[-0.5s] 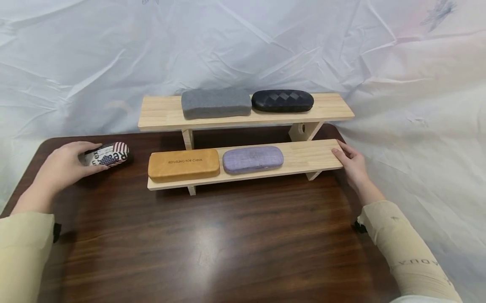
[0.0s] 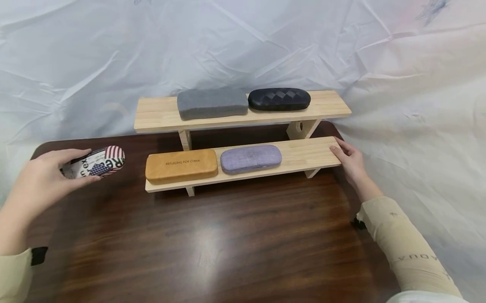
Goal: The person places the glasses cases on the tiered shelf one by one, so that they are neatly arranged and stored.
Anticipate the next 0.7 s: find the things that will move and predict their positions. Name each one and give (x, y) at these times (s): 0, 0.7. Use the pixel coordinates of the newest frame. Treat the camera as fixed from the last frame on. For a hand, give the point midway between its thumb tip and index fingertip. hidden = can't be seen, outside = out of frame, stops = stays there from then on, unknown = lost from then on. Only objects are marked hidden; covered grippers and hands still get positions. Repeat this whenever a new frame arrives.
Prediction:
American flag print glasses case: (94, 163) (136, 158)
left hand: (90, 169) (131, 161)

